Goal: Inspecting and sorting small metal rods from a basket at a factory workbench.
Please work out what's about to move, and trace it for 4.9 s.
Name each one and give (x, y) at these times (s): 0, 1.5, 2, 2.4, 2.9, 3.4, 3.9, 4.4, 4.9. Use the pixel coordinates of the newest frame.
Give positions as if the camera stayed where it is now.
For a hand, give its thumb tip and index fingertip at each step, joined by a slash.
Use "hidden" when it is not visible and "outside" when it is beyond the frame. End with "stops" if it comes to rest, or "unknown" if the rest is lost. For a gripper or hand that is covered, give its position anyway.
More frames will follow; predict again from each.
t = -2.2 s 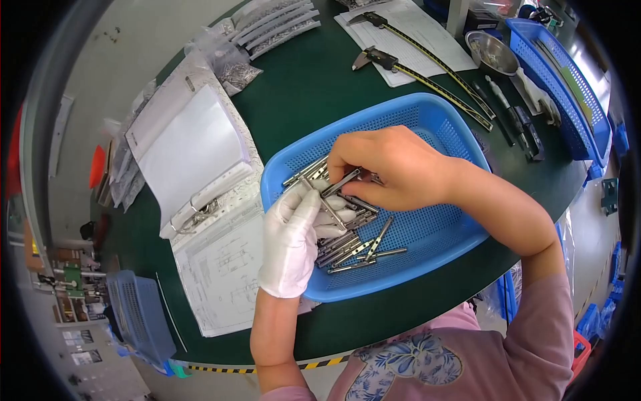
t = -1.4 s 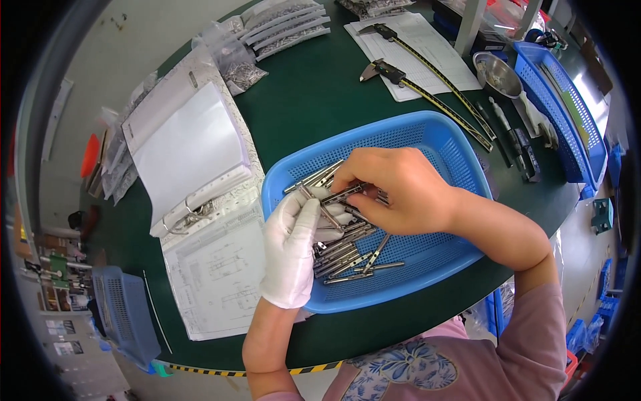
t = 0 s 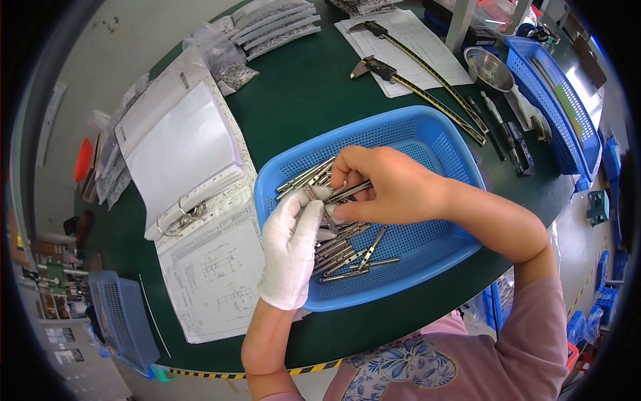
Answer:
shiny metal rod: (320, 207) (304, 203) (306, 203) (298, 202) (299, 201) (305, 204) (301, 203) stops
slim dark metal pin tool: (350, 191) (339, 213) (356, 201) (356, 189) (348, 194) (348, 208) (351, 197) (346, 205) (345, 205)
left hand: (317, 201)/(325, 193) (294, 197)/(306, 183) (295, 194)/(309, 186) (284, 195)/(296, 183) (286, 193)/(299, 183) (294, 195)/(308, 185) (285, 194)/(302, 185) stops
right hand: (344, 210)/(345, 189) (352, 216)/(362, 201) (348, 217)/(361, 201) (354, 202)/(365, 188) (354, 197)/(379, 187) (358, 199)/(366, 187) (357, 204)/(371, 189) (353, 202)/(381, 193) (354, 208)/(378, 193)

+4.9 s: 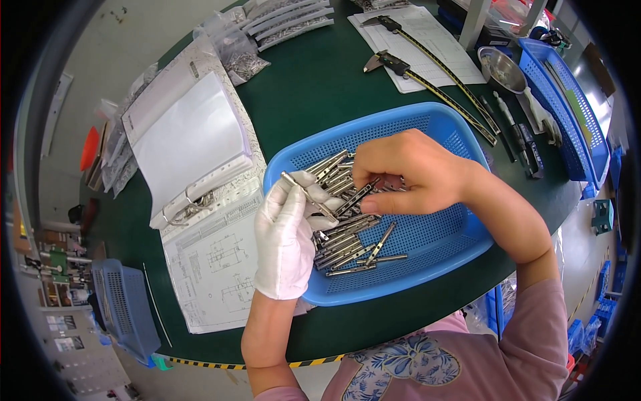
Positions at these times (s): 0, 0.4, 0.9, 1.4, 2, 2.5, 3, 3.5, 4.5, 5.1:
slim dark metal pin tool: (356, 198) (349, 207) (355, 206) (364, 198) (350, 209) (365, 189) hidden hidden hidden hidden
left hand: (295, 186)/(312, 178) (298, 184)/(313, 175) (301, 186)/(316, 177) (306, 188)/(318, 179) (311, 191)/(320, 181) (310, 181)/(315, 170) (407, 139)/(415, 133) (462, 146)/(466, 143) (335, 176)/(339, 169) (259, 169)/(261, 174)
right hand: (365, 203)/(389, 188) (362, 204)/(392, 191) (367, 210)/(381, 194) (366, 206)/(379, 193) (358, 209)/(371, 205) (363, 203)/(360, 181) (295, 201)/(296, 181) (331, 174)/(335, 156) (281, 238)/(284, 220) (256, 183)/(261, 170)

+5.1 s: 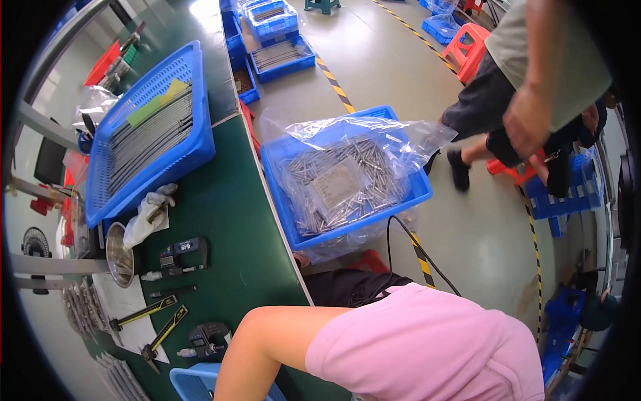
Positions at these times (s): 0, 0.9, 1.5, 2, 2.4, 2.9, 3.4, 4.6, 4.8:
left hand: outside outside (265, 395)/(264, 394) outside outside outside outside outside outside

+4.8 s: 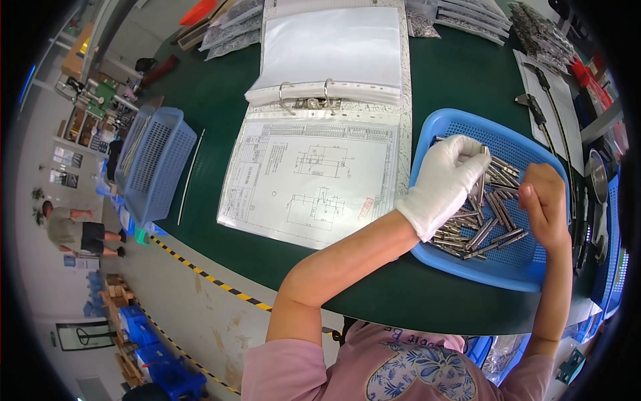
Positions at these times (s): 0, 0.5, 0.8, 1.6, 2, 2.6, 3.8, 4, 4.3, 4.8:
slim dark metal pin tool: (506, 187) (512, 194) (490, 189) (489, 189) (496, 191) (488, 186) hidden hidden (485, 195) (491, 185)
left hand: (488, 155)/(486, 159) (489, 157)/(486, 162) (476, 155)/(477, 159) (473, 157)/(473, 156) (473, 157)/(472, 158) (479, 156)/(477, 155) (487, 168)/(487, 180) (488, 169)/(488, 173) (480, 174)/(483, 180) (474, 164)/(478, 168)
right hand: (517, 193)/(526, 199) (517, 198)/(525, 196) (505, 199)/(514, 190) (498, 194)/(509, 195) (500, 196)/(512, 195) (495, 194)/(505, 190) (498, 187)/(505, 187) (491, 193)/(498, 191) (485, 206)/(498, 200) (488, 194)/(497, 178)

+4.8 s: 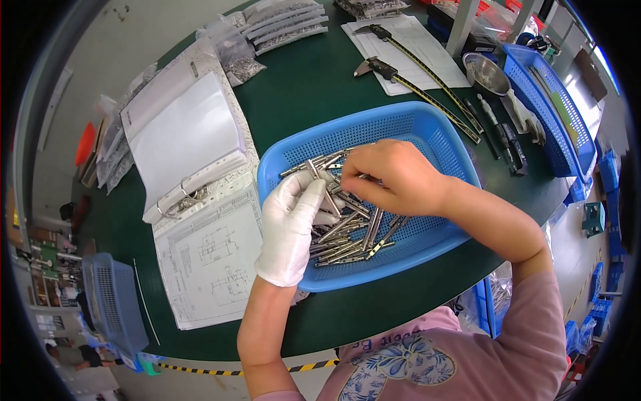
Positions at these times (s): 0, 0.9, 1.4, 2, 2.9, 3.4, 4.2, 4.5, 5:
slim dark metal pin tool: (353, 181) (351, 184) (357, 190) hidden hidden (352, 197) (363, 191) (364, 177) (374, 172)
shiny metal rod: (324, 188) (322, 189) (327, 193) (352, 169) (342, 172) (321, 188) (334, 184) (330, 179) (333, 174)
left hand: (317, 180)/(328, 177) (317, 182)/(328, 178) (323, 185)/(333, 184) (340, 168)/(347, 170) (335, 163)/(341, 168) (314, 179)/(327, 176) (331, 176)/(342, 174) (326, 168)/(338, 169) (330, 161)/(341, 169)
right hand: (356, 191)/(354, 172) (352, 196)/(350, 177) (352, 202)/(353, 185) (366, 187)/(366, 170) (372, 182)/(371, 167) (361, 199)/(354, 191) (367, 196)/(374, 186) (373, 169)/(385, 167) (383, 166)/(398, 159)

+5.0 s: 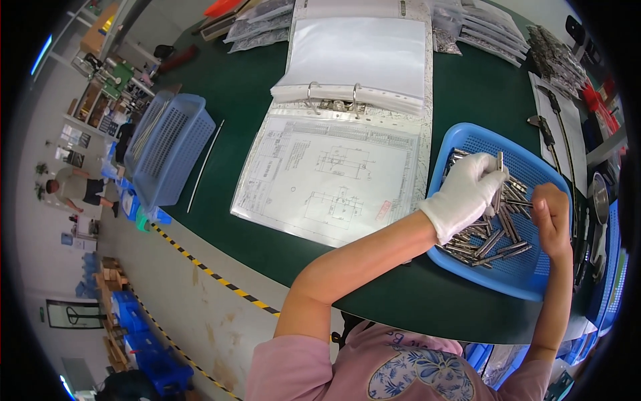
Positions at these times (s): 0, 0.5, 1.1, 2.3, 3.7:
slim dark metal pin tool: (519, 204) (516, 202) (505, 203) (501, 206) (518, 207)
left hand: (506, 171)/(504, 183) (505, 171)/(504, 183) (496, 173)/(497, 182) (492, 175)/(495, 179) (509, 179)/(505, 181)
right hand: (531, 204)/(536, 208) (532, 204)/(534, 209) (518, 207)/(526, 214) (509, 212)/(519, 213) (507, 212)/(514, 203)

